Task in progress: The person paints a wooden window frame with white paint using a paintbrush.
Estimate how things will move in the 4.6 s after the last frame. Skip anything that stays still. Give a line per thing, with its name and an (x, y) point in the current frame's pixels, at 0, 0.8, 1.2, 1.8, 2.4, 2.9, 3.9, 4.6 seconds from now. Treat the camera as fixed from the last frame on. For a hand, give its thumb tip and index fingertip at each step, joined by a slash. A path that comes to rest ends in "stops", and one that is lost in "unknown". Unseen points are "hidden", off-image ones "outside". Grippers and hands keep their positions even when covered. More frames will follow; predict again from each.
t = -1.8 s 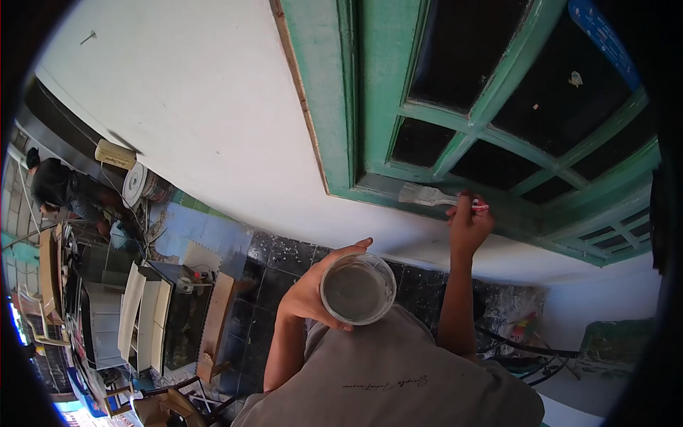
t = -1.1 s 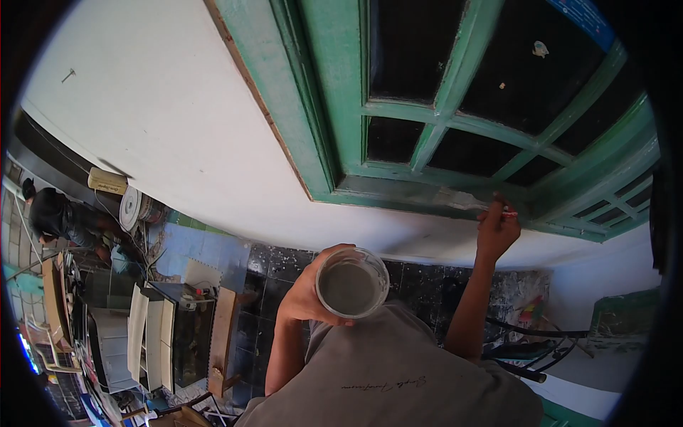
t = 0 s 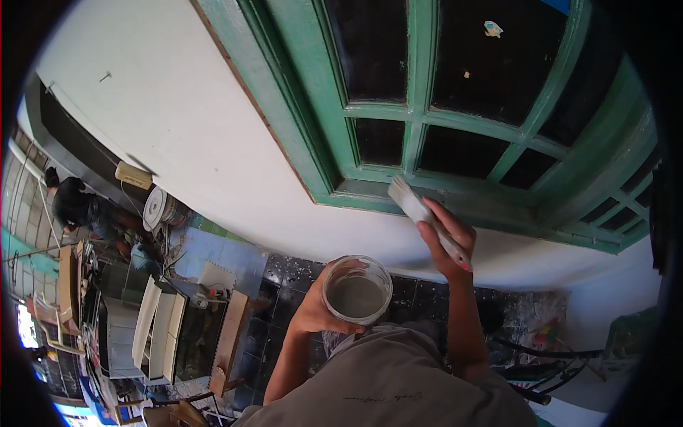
clear plastic paint jar: (356, 290) (326, 303) (328, 303) (349, 294) (410, 291) (441, 306) (446, 302) (443, 269)
paintbrush with red-tipped handle: (427, 220) (380, 174) (381, 181) (417, 212) (472, 306) (505, 318) (491, 314) (495, 296)
left hand: (359, 334)/(356, 263) (339, 343)/(319, 275) (341, 343)/(322, 275) (360, 320)/(327, 261) (403, 305)/(402, 264) (431, 318)/(442, 282) (436, 313)/(445, 279) (455, 299)/(431, 246)
right hand: (420, 222)/(428, 197) (370, 175)/(370, 151) (371, 183)/(370, 160) (412, 214)/(414, 188) (461, 300)/(474, 302) (499, 312)/(498, 313) (481, 305)/(484, 307) (497, 301)/(502, 280)

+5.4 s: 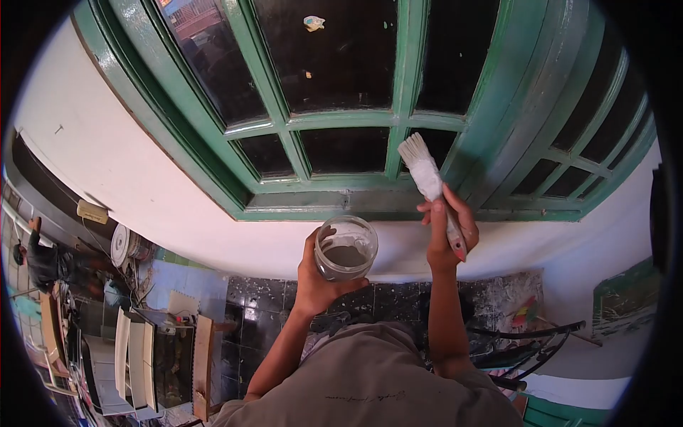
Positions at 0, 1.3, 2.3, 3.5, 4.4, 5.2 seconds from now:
clear plastic paint jar: (346, 249) (330, 260) (312, 274) stops
paintbrush with red-tipped handle: (434, 193) (410, 209) (403, 217) (406, 220) (419, 184) (433, 156)
left hand: (366, 283)/(329, 228) (349, 292)/(315, 243) (334, 304)/(298, 255) (330, 310)/(295, 262) (329, 313)/(296, 263) (328, 307)/(297, 258)
right hand: (434, 205)/(440, 185) (408, 213)/(412, 198) (400, 222)/(403, 207) (401, 224)/(403, 211) (412, 179)/(413, 161) (427, 159)/(433, 137)

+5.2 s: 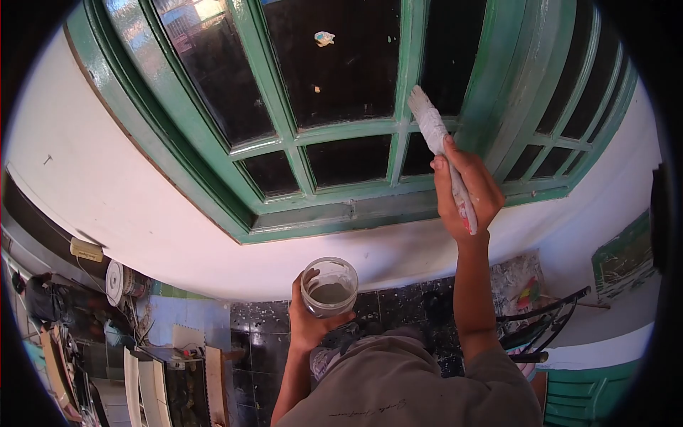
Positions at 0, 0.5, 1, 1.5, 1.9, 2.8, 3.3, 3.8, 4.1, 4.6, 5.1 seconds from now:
clear plastic paint jar: (329, 287) (334, 276) (334, 274) (320, 282) (309, 286) (321, 295) (296, 282) (265, 277) (249, 276) (240, 272) (240, 268)
paintbrush with red-tipped handle: (444, 155) (417, 199) (427, 197) (412, 201) (415, 201) (399, 191) (382, 199) (371, 192) (371, 208) (364, 195) (365, 208)
left hand: (353, 315)/(314, 272) (352, 307)/(321, 258) (351, 306)/(322, 256) (335, 316)/(309, 260) (320, 322)/(299, 260) (330, 331)/(312, 269) (297, 318)/(296, 255) (259, 312)/(268, 249) (245, 309)/(253, 250) (236, 304)/(244, 248) (236, 299)/(244, 245)
right hand: (438, 158)/(442, 138) (414, 206)/(417, 188) (427, 204)/(431, 190) (413, 204)/(419, 193) (415, 204)/(422, 192) (393, 195)/(401, 180) (377, 203)/(385, 188) (367, 193)/(374, 180) (369, 209)/(376, 199) (360, 190)/(368, 182) (361, 205)/(369, 199)

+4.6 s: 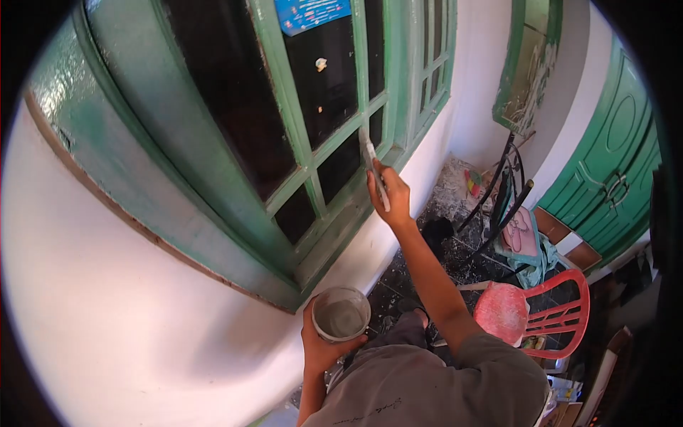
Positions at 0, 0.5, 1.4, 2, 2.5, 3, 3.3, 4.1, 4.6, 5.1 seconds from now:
clear plastic paint jar: (340, 314) (333, 314) (355, 313) (348, 319) (343, 317) (339, 319) (337, 319) (337, 323) (329, 327) (329, 331)
paintbrush with red-tipped handle: (377, 173) (383, 182) (383, 165) (383, 171) (380, 187) (376, 170) (382, 180) (376, 181) (375, 180) (390, 183)
left hand: (367, 337)/(322, 295) (360, 336)/(315, 296) (383, 339)/(341, 292) (377, 340)/(331, 299) (373, 338)/(327, 299) (369, 338)/(322, 301) (366, 339)/(320, 303) (363, 341)/(316, 307) (357, 345)/(309, 311) (357, 348)/(308, 313)
right hand: (370, 173)/(374, 163) (377, 183)/(381, 174) (382, 169)/(384, 159) (378, 172)/(379, 162) (376, 189)/(377, 179) (373, 177)/(375, 169) (378, 181)/(380, 174) (372, 187)/(373, 178) (371, 185)/(373, 177) (383, 176)/(382, 177)

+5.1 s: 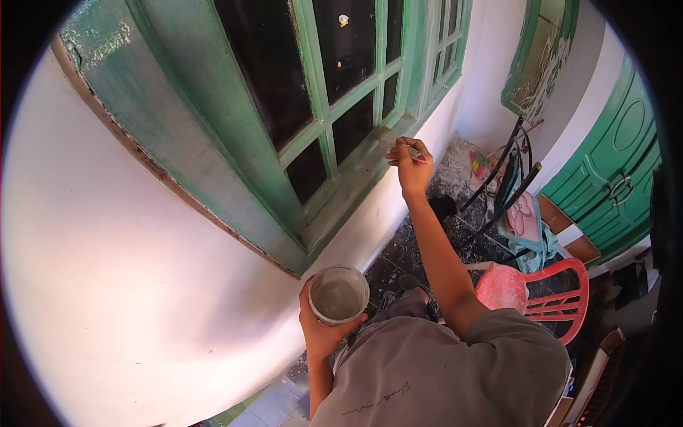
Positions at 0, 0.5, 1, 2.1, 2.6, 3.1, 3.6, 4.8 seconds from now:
paintbrush with red-tipped handle: (403, 147) (382, 168) (409, 150) (381, 171) (404, 145) (380, 162) (401, 143) (383, 187)
right hand: (397, 140)/(396, 141) (387, 161)/(381, 162) (404, 141)/(401, 139) (385, 162)/(379, 165) (403, 140)/(399, 139) (386, 154)/(379, 155) (398, 137)/(395, 137) (374, 182)/(370, 181)

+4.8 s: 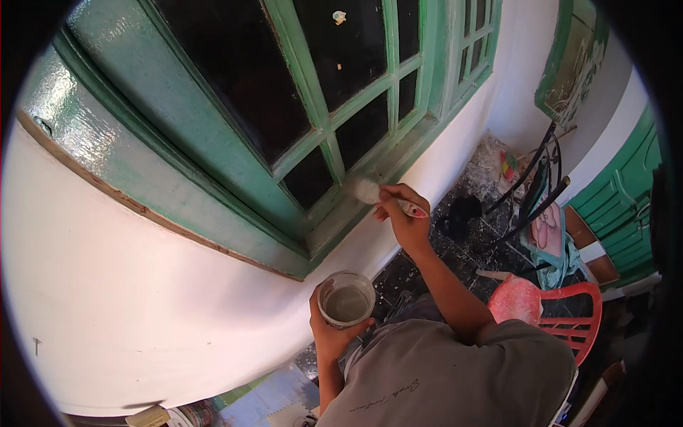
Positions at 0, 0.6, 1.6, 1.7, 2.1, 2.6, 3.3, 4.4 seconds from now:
clear plastic paint jar: (346, 299) (385, 265) (445, 215) (446, 213) (446, 218) (444, 192) (463, 194) (439, 187)
paintbrush with red-tipped handle: (390, 199) (383, 206) (448, 122) (446, 122) (432, 140) (495, 156) (493, 174) (465, 172)
left hand: (374, 320)/(327, 284) (417, 279)/(361, 255) (472, 232)/(423, 206) (474, 229)/(424, 204) (474, 231)/(424, 209) (450, 209)/(428, 174) (460, 212)/(454, 173) (454, 202)/(415, 180)
right hand: (380, 194)/(377, 191) (377, 202)/(372, 195) (450, 118)/(445, 117) (447, 118)/(443, 118) (434, 136)/(428, 137) (496, 149)/(489, 150) (487, 171)/(485, 173) (478, 154)/(457, 167)

